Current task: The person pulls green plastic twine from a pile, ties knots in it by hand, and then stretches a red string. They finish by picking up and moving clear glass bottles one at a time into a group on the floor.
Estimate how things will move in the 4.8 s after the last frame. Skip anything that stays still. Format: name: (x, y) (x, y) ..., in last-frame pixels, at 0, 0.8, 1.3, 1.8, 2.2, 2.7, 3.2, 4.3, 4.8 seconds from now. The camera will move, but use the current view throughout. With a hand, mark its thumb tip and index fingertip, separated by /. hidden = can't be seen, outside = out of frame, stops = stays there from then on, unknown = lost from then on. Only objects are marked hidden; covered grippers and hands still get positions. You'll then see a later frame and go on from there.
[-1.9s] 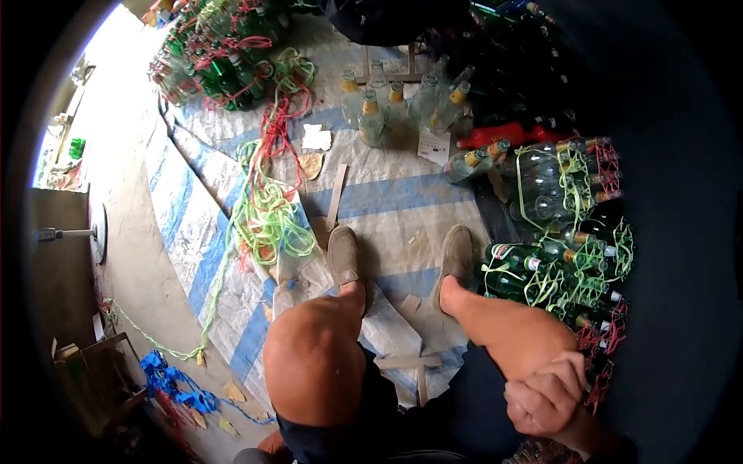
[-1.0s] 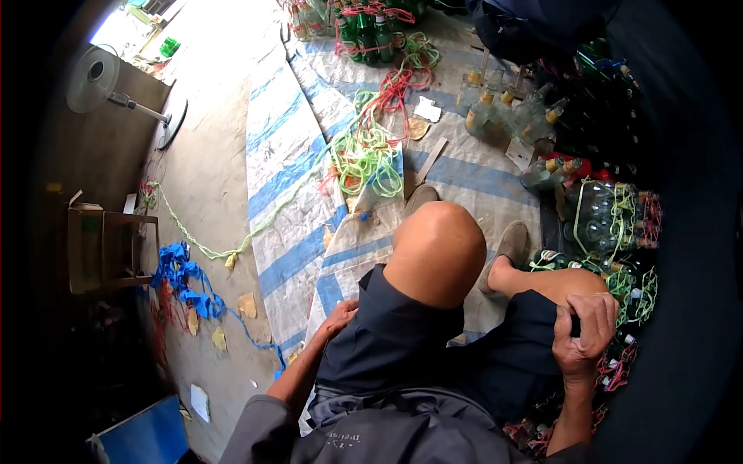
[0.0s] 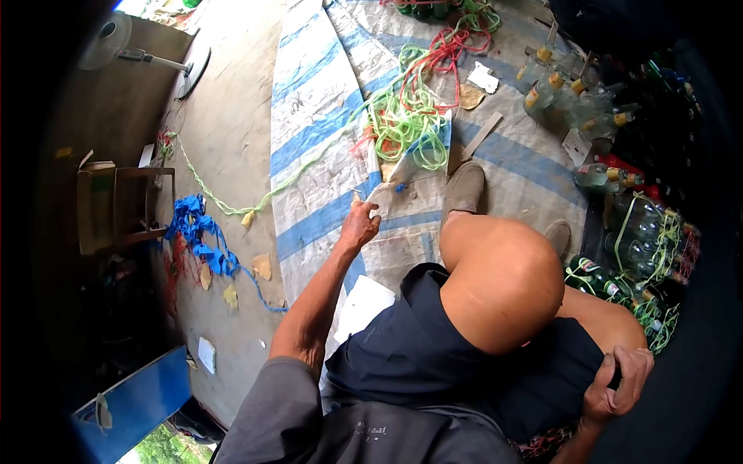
long twisted green twine strand: (272, 195) (272, 195) (293, 184) (300, 187) (290, 191) (263, 239) (240, 246) (186, 255) (186, 255)
left hand: (378, 218)/(376, 208) (341, 164)/(338, 152) (330, 162)/(330, 155) (339, 169)/(339, 167) (322, 191)/(321, 187) (301, 237)/(299, 236) (274, 243)/(277, 245) (352, 146)/(345, 130) (398, 130)/(397, 118)
right hand: (614, 357)/(618, 350) (617, 321)/(626, 319) (625, 302)/(630, 307) (626, 302)/(631, 306) (623, 330)/(627, 328) (616, 353)/(623, 348) (615, 355)/(620, 354) (619, 349)/(623, 344) (630, 318)/(633, 318)

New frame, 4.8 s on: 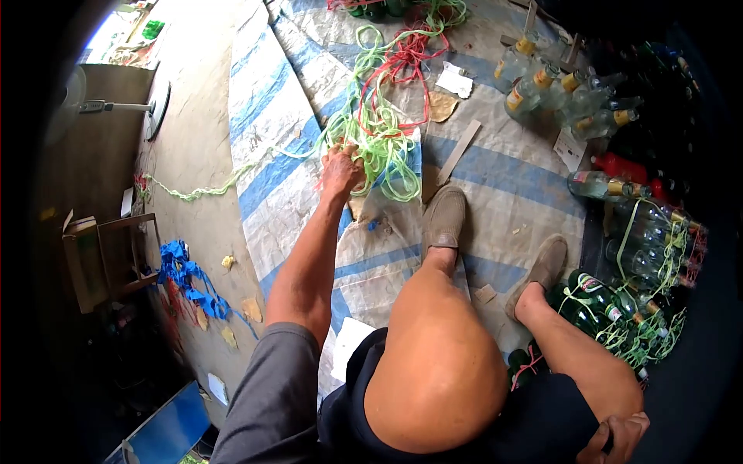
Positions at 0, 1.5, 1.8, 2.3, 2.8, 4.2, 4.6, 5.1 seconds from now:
tangled length of green twine: (369, 148) (220, 444) outside outside outside (444, 368) (449, 337) (451, 344)
left hand: (358, 162)/(355, 147) (168, 450)/(154, 435) outside outside (304, 426)/(305, 425) (226, 288)/(232, 279) (210, 272)/(216, 265) (189, 261)/(192, 255)
right hand: (610, 422)/(616, 415) (586, 458)/(591, 461) outside outside unknown

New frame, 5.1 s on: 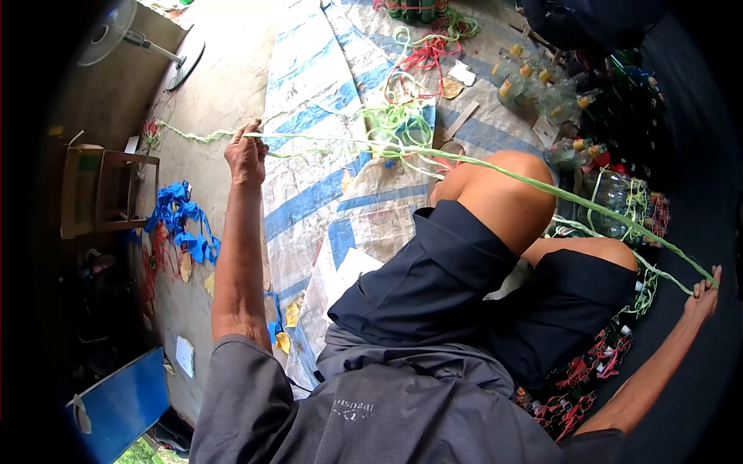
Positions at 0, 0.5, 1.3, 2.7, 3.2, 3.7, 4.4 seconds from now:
tangled length of green twine: (482, 165) (462, 183) (447, 195) (460, 204) (465, 376) (341, 333) (436, 192)
left hand: (256, 121)/(257, 121) (216, 123)/(217, 124) (177, 113)/(184, 113) unknown
right hand: (718, 272)/(716, 264) (706, 283)/(701, 276) (692, 308)/(689, 304) (667, 389)/(663, 381) (623, 419)/(622, 414) (600, 395)/(610, 379) (505, 239)/(504, 229)

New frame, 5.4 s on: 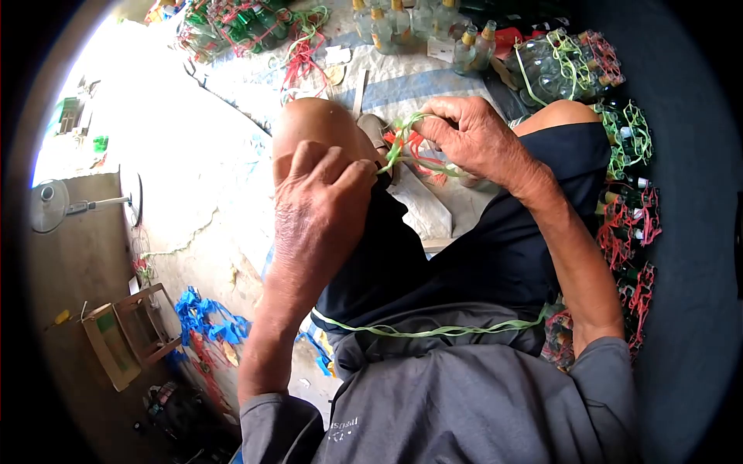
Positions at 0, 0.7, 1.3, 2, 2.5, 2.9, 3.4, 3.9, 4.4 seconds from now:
tangled length of green twine: (401, 139) (459, 60) (514, 68) (583, 110) (619, 136) (629, 137) (645, 150) (657, 158) (668, 163)
red string: (416, 151) (397, 126) (338, 107) (283, 106) (220, 145) (224, 176) (237, 192) hidden hidden
left hand: (366, 189)/(368, 176) (316, 187)/(319, 179) (183, 181)/(192, 161) (147, 189)/(149, 175) (152, 195)/(154, 183) (177, 206)/(179, 197) (190, 207)/(194, 192) (239, 187)/(237, 169) (608, 156)/(594, 128)
right hand: (424, 121)/(435, 130) (489, 32)/(490, 40) (582, 52)/(582, 67) (633, 102)/(625, 107) (657, 116)/(647, 118) (680, 90)/(665, 88) (696, 80)/(684, 84) unknown

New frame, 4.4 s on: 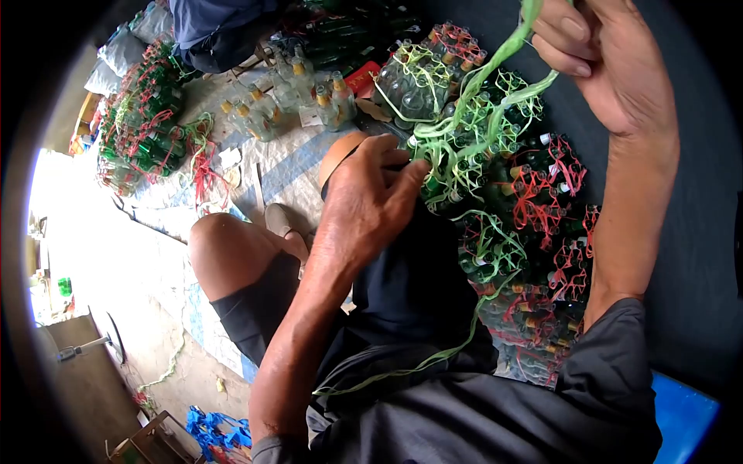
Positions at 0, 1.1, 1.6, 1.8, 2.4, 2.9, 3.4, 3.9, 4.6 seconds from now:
tangled length of green twine: (459, 139) (469, 153) (454, 169) (443, 172) (423, 173) (411, 180) (412, 184) (437, 173) (440, 175)
left hand: (417, 169)/(400, 147) (427, 183)/(419, 182) (416, 182)/(406, 193) (412, 180)/(398, 196) (409, 178)/(400, 190) (401, 181)/(389, 201) (394, 202)/(389, 204) (387, 213)/(385, 204) (370, 205)/(374, 199)
right hand: outside (602, 15)/(576, 12) (551, 81)/(551, 90) (549, 136)/(546, 115) (442, 174)/(439, 175) (428, 172)/(420, 149) (436, 136)/(426, 143) (494, 105)/(484, 104) (521, 128)/(511, 130)

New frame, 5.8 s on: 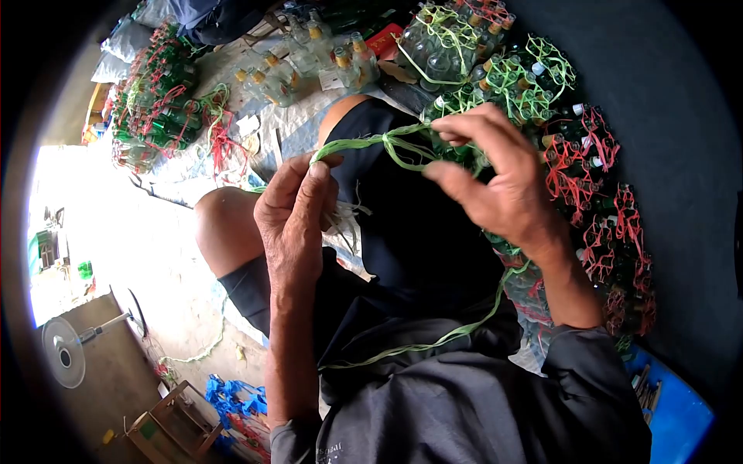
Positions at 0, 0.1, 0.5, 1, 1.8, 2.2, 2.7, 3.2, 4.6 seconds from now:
tangled length of green twine: (395, 142) (391, 144) (399, 141) (418, 146) (451, 166) (442, 158) (450, 174) (450, 178) (446, 190)
left hand: (319, 167)/(336, 160) (317, 169)/(333, 162) (323, 176)/(337, 168) (359, 186)/(363, 181) (464, 244)/(467, 224) (453, 205)/(449, 197) (425, 192)/(434, 199) (420, 199)/(428, 208) (426, 217)/(433, 205)
right hand: (440, 163)/(446, 130) (411, 183)/(419, 151) (435, 145)/(434, 151) (443, 127)/(431, 133) (466, 129)/(447, 131) (477, 147)/(459, 139) (495, 160)/(477, 161) (488, 152)/(479, 168) (448, 185)/(447, 195)

